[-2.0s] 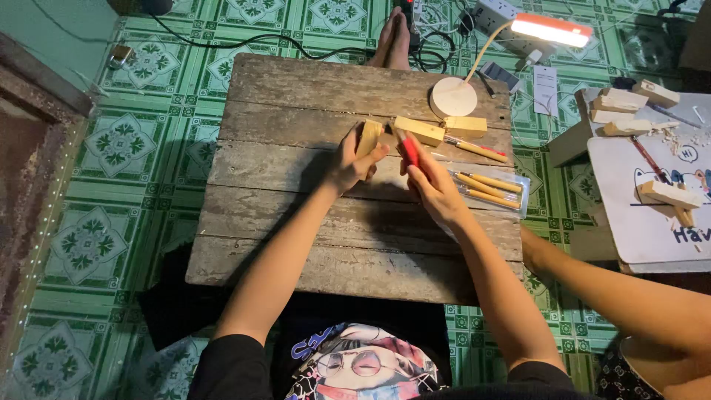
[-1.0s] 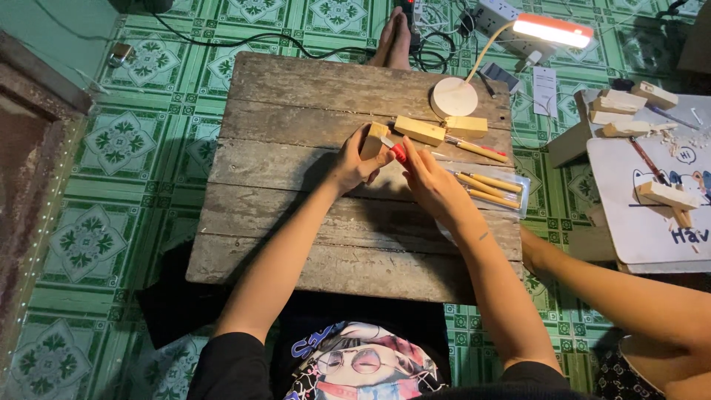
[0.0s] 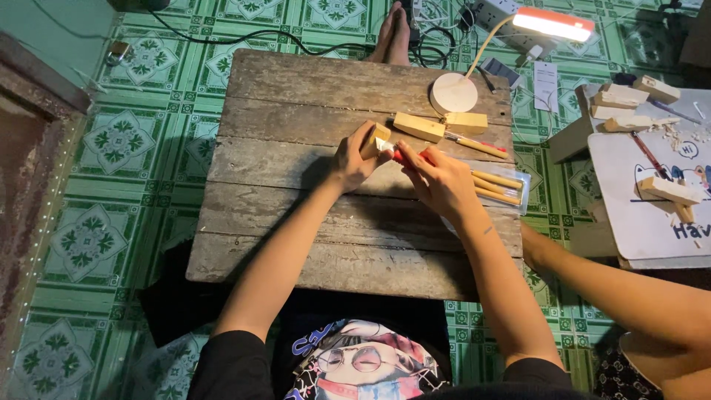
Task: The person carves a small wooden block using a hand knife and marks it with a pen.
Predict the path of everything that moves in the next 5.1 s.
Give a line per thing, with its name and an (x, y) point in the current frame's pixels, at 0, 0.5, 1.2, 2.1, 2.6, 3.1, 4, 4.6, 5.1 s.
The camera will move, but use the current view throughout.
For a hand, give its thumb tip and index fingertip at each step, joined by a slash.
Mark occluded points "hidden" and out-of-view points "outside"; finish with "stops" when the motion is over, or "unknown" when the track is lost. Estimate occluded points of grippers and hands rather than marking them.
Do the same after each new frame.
red-handled carving knife: (403, 157) (403, 154) (402, 154) (405, 151) (402, 154) (402, 161) (407, 155) (418, 140) (402, 156)
right hand: (407, 169)/(400, 146) (405, 165)/(401, 143) (405, 167)/(401, 145) (405, 162)/(401, 138) (404, 167)/(399, 142) (404, 171)/(400, 151) (404, 164)/(401, 141) (416, 148)/(416, 125) (402, 166)/(403, 138)

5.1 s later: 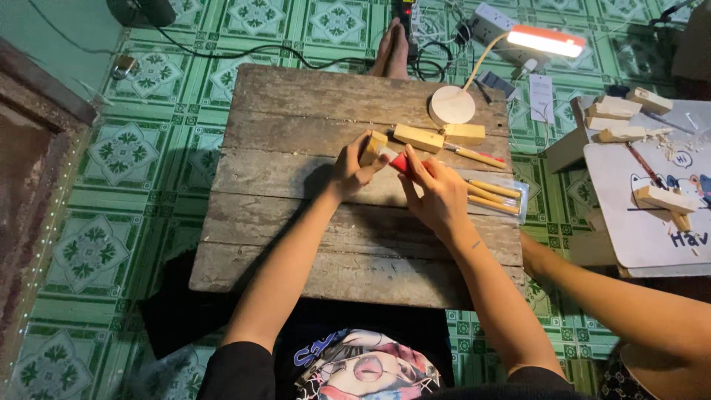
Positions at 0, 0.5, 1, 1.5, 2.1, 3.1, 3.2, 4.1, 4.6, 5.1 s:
left hand: (393, 157)/(378, 157) (395, 154)/(384, 152) (403, 146)/(383, 152) (394, 160)/(379, 157) (399, 150)/(380, 152) (405, 153)/(385, 153) (403, 152)/(384, 151) (398, 163)/(386, 150) (401, 155)/(380, 156) (406, 148)/(384, 154)

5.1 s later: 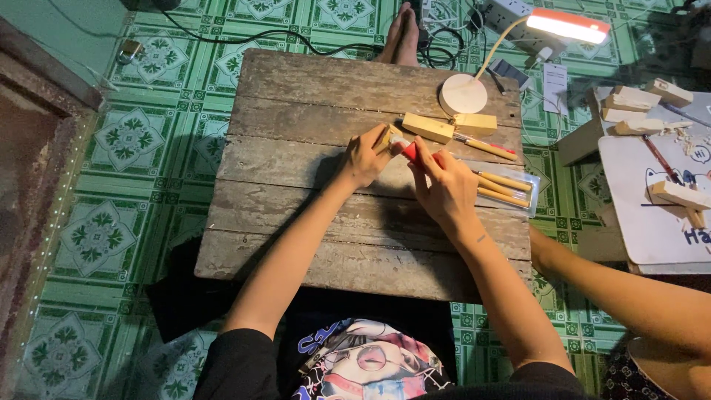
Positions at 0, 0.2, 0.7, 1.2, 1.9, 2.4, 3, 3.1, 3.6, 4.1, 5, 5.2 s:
red-handled carving knife: (413, 153) (426, 142) (410, 160) stops
left hand: (414, 140)/(392, 145) (412, 140)/(391, 147) (402, 152)/(391, 136) (406, 151)/(392, 138) (406, 145)/(390, 140) (407, 153)/(391, 137) (401, 155)/(388, 127) (402, 154)/(390, 126) (406, 156)/(389, 123) (406, 158)/(392, 126) (408, 150)/(395, 135) (409, 148)/(397, 132)
right hand: (414, 165)/(416, 140) (426, 154)/(431, 130) (409, 172)/(410, 148) (412, 171)/(410, 147) (410, 168)/(413, 142) (411, 170)/(411, 146) (414, 174)/(409, 150) (413, 175)/(409, 150) (414, 173)/(411, 148) stops

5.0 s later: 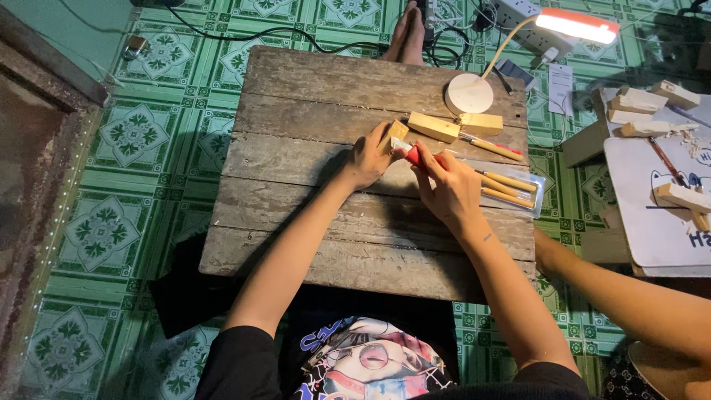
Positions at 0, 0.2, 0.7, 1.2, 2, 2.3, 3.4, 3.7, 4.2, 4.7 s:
left hand: (413, 148)/(400, 134) (414, 146)/(402, 131) (409, 148)/(397, 130) (414, 159)/(395, 125) (410, 153)/(394, 127) (410, 152)/(392, 128) (410, 152)/(391, 125) (411, 155)/(391, 122) (412, 157)/(396, 125) (409, 157)/(396, 125)

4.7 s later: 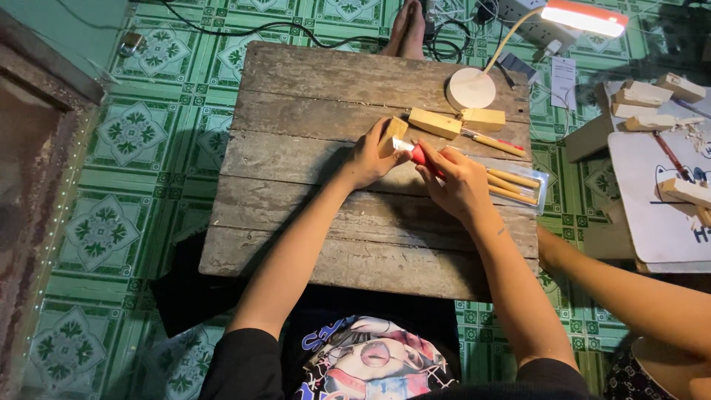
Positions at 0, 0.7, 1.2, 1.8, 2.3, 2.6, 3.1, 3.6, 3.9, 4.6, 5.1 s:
small wooden block: (392, 136) (394, 134) (396, 132) (396, 133) (391, 134) (389, 134) (387, 136) (360, 119) (345, 115) (372, 121) (387, 141)
red-handled carving knife: (420, 156) (421, 152) (422, 152) (435, 142) (421, 155) (418, 154) (435, 149) (446, 142) (443, 142) (431, 149) (432, 155)
left hand: (410, 154)/(397, 122) (415, 147)/(396, 126) (416, 143)/(400, 124) (418, 144)/(402, 128) (414, 146)/(400, 137) (409, 145)/(403, 133) (395, 148)/(400, 132) (372, 132)/(364, 110) (348, 128)/(348, 108) (376, 132)/(378, 102) (389, 146)/(408, 113)
right hand: (420, 167)/(418, 145) (420, 164)/(422, 140) (421, 165)/(423, 138) (434, 153)/(440, 128) (420, 167)/(420, 142) (418, 166)/(419, 142) (434, 157)/(436, 129) (439, 149)/(445, 123) (435, 151)/(442, 124) (428, 160)/(430, 133) (429, 165)/(430, 140)

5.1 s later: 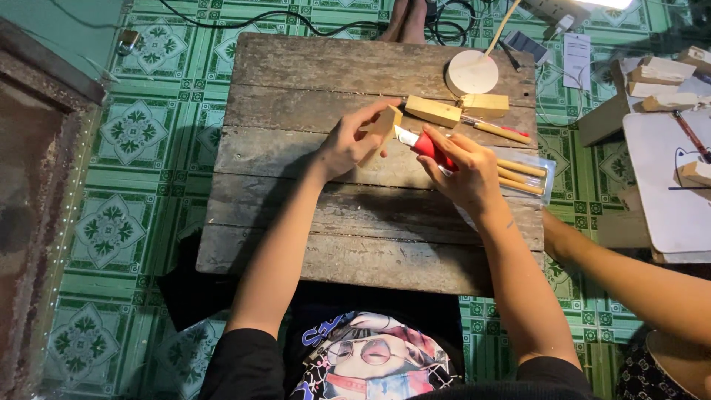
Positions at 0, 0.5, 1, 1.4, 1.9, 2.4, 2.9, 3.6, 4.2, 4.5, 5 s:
small wooden block: (379, 133) (383, 133) (388, 130) (387, 128) (385, 126) (387, 129) (380, 125) (386, 130) (381, 136) (383, 139) (393, 139)
red-handled carving knife: (427, 147) (422, 146) (420, 145) (419, 143) (417, 141) (436, 128) (423, 140) (419, 145) (427, 150) (422, 158) (421, 155)
left hand: (381, 138)/(401, 102) (394, 148)/(401, 113) (409, 142)/(403, 115) (408, 138)/(399, 122) (407, 133)/(396, 126) (413, 131)/(401, 131) (390, 131)/(389, 100) (410, 140)/(400, 123) (401, 156)/(401, 123) (403, 170)/(402, 124) (412, 162)/(410, 126)
right hand: (424, 157)/(424, 131) (423, 156)/(421, 132) (420, 157)/(418, 133) (418, 153)/(420, 131) (415, 151)/(421, 127) (431, 137)/(442, 113) (416, 150)/(421, 125) (414, 154)/(419, 128) (420, 160)/(424, 132) (420, 167)/(419, 141) (423, 163)/(418, 139)

